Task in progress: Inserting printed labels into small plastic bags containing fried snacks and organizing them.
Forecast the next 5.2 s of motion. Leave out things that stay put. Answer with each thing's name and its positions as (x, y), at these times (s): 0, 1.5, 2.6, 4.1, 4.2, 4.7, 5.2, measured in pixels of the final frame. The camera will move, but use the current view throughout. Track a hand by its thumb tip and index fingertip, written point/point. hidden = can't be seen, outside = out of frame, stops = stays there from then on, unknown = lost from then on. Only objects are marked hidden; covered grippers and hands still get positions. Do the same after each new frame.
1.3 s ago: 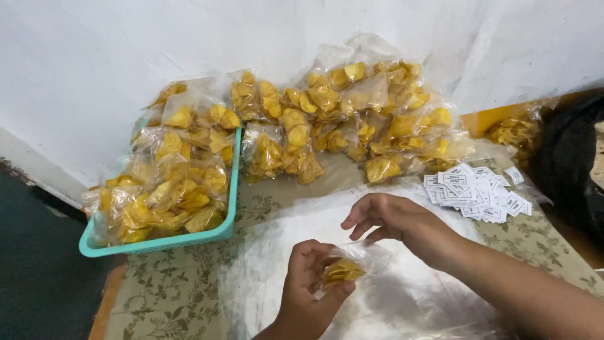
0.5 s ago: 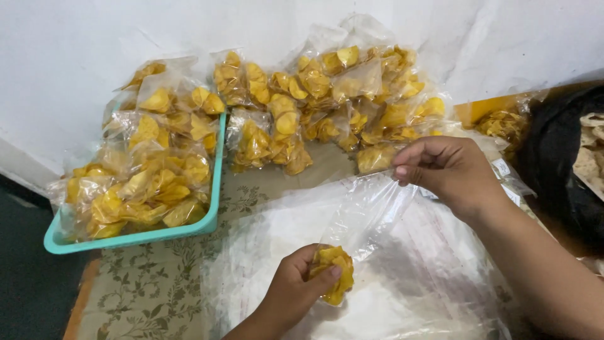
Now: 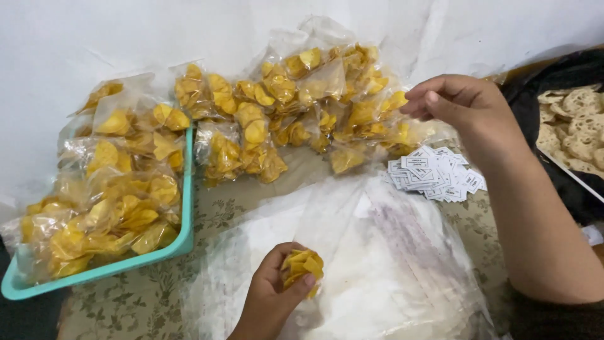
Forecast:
small clear bag of yellow chips: (308, 260) (294, 238) (318, 266) (307, 250) (309, 250) (315, 263) (310, 269)
white printed paper label: hidden (347, 187) (338, 235) (333, 232) (338, 232) (339, 250) (326, 262)
left hand: (313, 272)/(307, 255) (282, 263)/(270, 250) (320, 293)/(313, 263) (301, 268)/(287, 235) (306, 270)/(291, 236) (315, 278)/(310, 251) (319, 282)/(311, 252)
right hand: (423, 95)/(407, 98) (360, 177)/(357, 175) (355, 244)/(356, 235) (355, 252)/(334, 228) (341, 246)/(339, 235) (350, 239)/(329, 238) (332, 243)/(316, 232)

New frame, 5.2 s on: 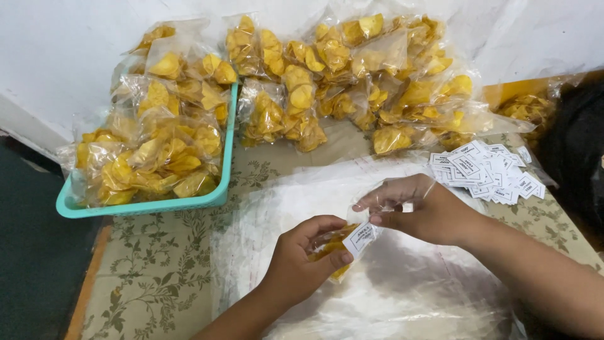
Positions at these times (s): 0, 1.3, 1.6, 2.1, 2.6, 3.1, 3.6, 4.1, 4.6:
small clear bag of yellow chips: (343, 242) (338, 253) (340, 254) (348, 235) (436, 129) (574, 84) (426, 207) (387, 255) (481, 150)
white printed paper label: (361, 238) (327, 250) (334, 255) (356, 226) (460, 120) outside (437, 207) (386, 253) (494, 147)
large clear plastic bag: (361, 255) (361, 255) (361, 255) (361, 255) (361, 255) (361, 255) (353, 226) (361, 223) (360, 199)
left hand: (351, 256)/(346, 226) (316, 225)/(330, 226) (327, 237)/(342, 233) (344, 255)/(332, 207) (360, 200)/(350, 189) (407, 244)/(401, 245) (355, 220)/(349, 210) (372, 228)/(374, 217) (354, 211)/(342, 203)
right hand: (370, 221)/(355, 207) (368, 194)/(366, 226) (357, 262)/(366, 184) (375, 214)/(347, 201) (465, 134)/(460, 123) (593, 80)/(597, 57) (445, 206)/(413, 198) (398, 252)/(366, 229) (500, 149)/(494, 115)

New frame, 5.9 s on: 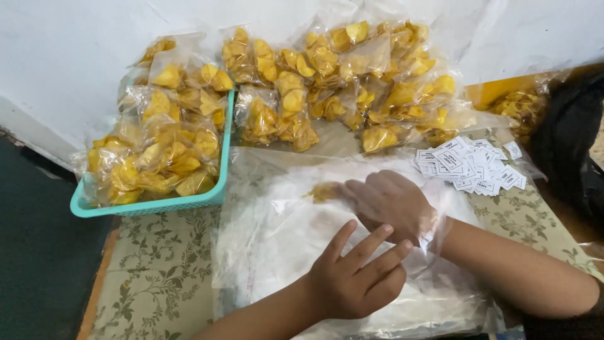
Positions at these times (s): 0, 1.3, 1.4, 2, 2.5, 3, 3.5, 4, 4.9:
small clear bag of yellow chips: (330, 193) (330, 192) (333, 192) (295, 217) (312, 228) stops
white printed paper label: hidden (344, 184) (347, 185) (305, 208) (310, 211) stops
large clear plastic bag: (335, 222) (389, 226) (395, 227) (368, 237) (363, 239) stops
small clear bag of yellow chips: hidden hidden hidden hidden hidden hidden hidden (499, 107) (365, 223)
white printed paper label: hidden hidden hidden hidden hidden hidden (492, 114) (515, 88) (429, 164)
left hand: (403, 273)/(393, 276) (341, 203)/(327, 180) (341, 200)/(328, 183) (289, 208)/(266, 175) (318, 250)/(314, 202) (320, 244)/(314, 198) (322, 245)/(314, 195) (345, 223)/(336, 175) (367, 252)/(373, 230)
right hand: (349, 202)/(336, 185) (351, 190)/(355, 191) (351, 192)/(357, 190) (475, 128)/(459, 132) (460, 112)/(490, 130) (445, 156)/(471, 158) (497, 112)/(509, 112) (515, 83)/(517, 89) (432, 158)/(423, 151)

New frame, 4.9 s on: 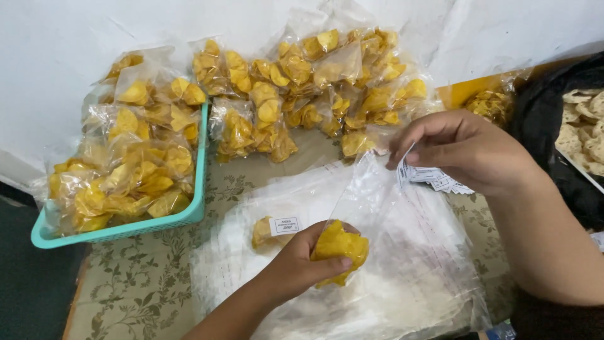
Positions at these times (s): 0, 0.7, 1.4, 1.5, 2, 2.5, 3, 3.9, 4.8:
small clear bag of yellow chips: (347, 231) (340, 220) (349, 232) (348, 233) (323, 215) (326, 205) (327, 204) stops
white printed paper label: (404, 168) (470, 117) (442, 156) (449, 157) (496, 116) (449, 162) (391, 180) (372, 173) (375, 190)
left hand: (351, 261)/(356, 237) (344, 252)/(342, 232) (340, 250)/(349, 232) (339, 249)/(350, 232) (321, 245)/(308, 204) (311, 224)/(300, 197) (326, 222)/(299, 189) (309, 223)/(305, 191) (331, 236)/(303, 187)
right hand: (407, 162)/(397, 157) (474, 106)/(481, 99) (439, 149)/(439, 151) (444, 146)/(444, 151) (498, 102)/(508, 97) (439, 154)/(438, 147) (405, 180)/(393, 172) (381, 171)/(381, 169) (393, 191)/(384, 184)

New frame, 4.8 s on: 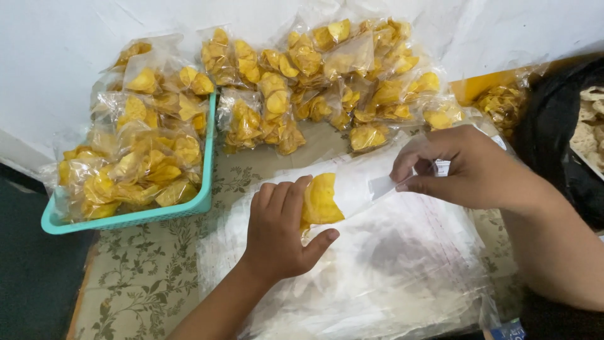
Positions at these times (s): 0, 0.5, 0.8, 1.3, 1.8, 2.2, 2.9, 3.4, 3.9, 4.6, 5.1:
small clear bag of yellow chips: (335, 195) (333, 191) (331, 192) (330, 196) (333, 198) (333, 202) (346, 223) (338, 231) (391, 153) (481, 147) (414, 147)
white printed paper label: (383, 185) (387, 167) (385, 164) (363, 187) (350, 195) (336, 199) (337, 242) (336, 244) (389, 163) (481, 152) (413, 149)
left hand: (337, 231)/(310, 181) (329, 216)/(300, 178) (325, 211)/(295, 180) (327, 214)/(299, 184) (332, 215)/(303, 186) (350, 228)/(309, 187) (332, 220)/(334, 228) (327, 220)/(340, 204) (313, 206)/(317, 195) (339, 228)/(342, 227) (413, 241)/(391, 230)
right hand: (402, 187)/(393, 180) (399, 155)/(387, 150) (413, 149)/(402, 149) (365, 203)/(362, 197) (358, 196)/(354, 192) (359, 198)/(344, 183) (392, 176)/(399, 165) (347, 226)/(337, 186) (418, 129)/(406, 130) (488, 109)/(500, 125) (434, 123)/(428, 128)

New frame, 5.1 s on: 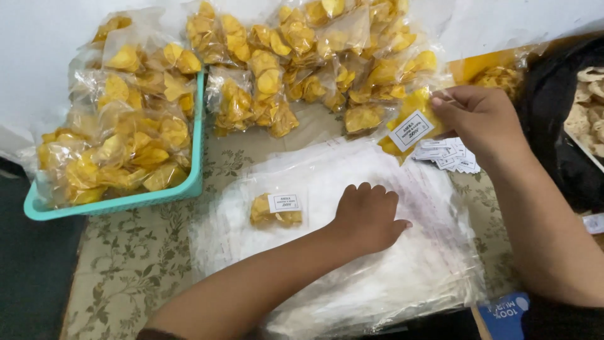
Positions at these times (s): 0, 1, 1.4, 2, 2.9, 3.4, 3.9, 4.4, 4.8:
large clear plastic bag: (344, 227) (351, 221) (354, 219) stops
small clear bag of yellow chips: (412, 127) (457, 113) (428, 159) (447, 143) (401, 187) (451, 130) (407, 172) (435, 154) (428, 160)
white printed paper label: (411, 130) (460, 115) (429, 163) (448, 147) (398, 195) (455, 129) (412, 171) (437, 152) (427, 161)
left hand: (408, 223)/(386, 213) (367, 178)/(363, 174) (380, 187)/(370, 179) (375, 187)/(370, 180) (382, 192)/(382, 188) (360, 177)/(362, 170) (358, 177)/(362, 173) (364, 188)/(364, 187) (366, 194)/(363, 191)
right hand: (432, 102)/(427, 108) (486, 98)/(482, 96) (443, 132)/(438, 140) (468, 122)/(466, 129) (407, 165)/(402, 170) (480, 108)/(489, 117) (420, 153)/(420, 157) (450, 128)/(455, 129) (445, 137)/(447, 138)

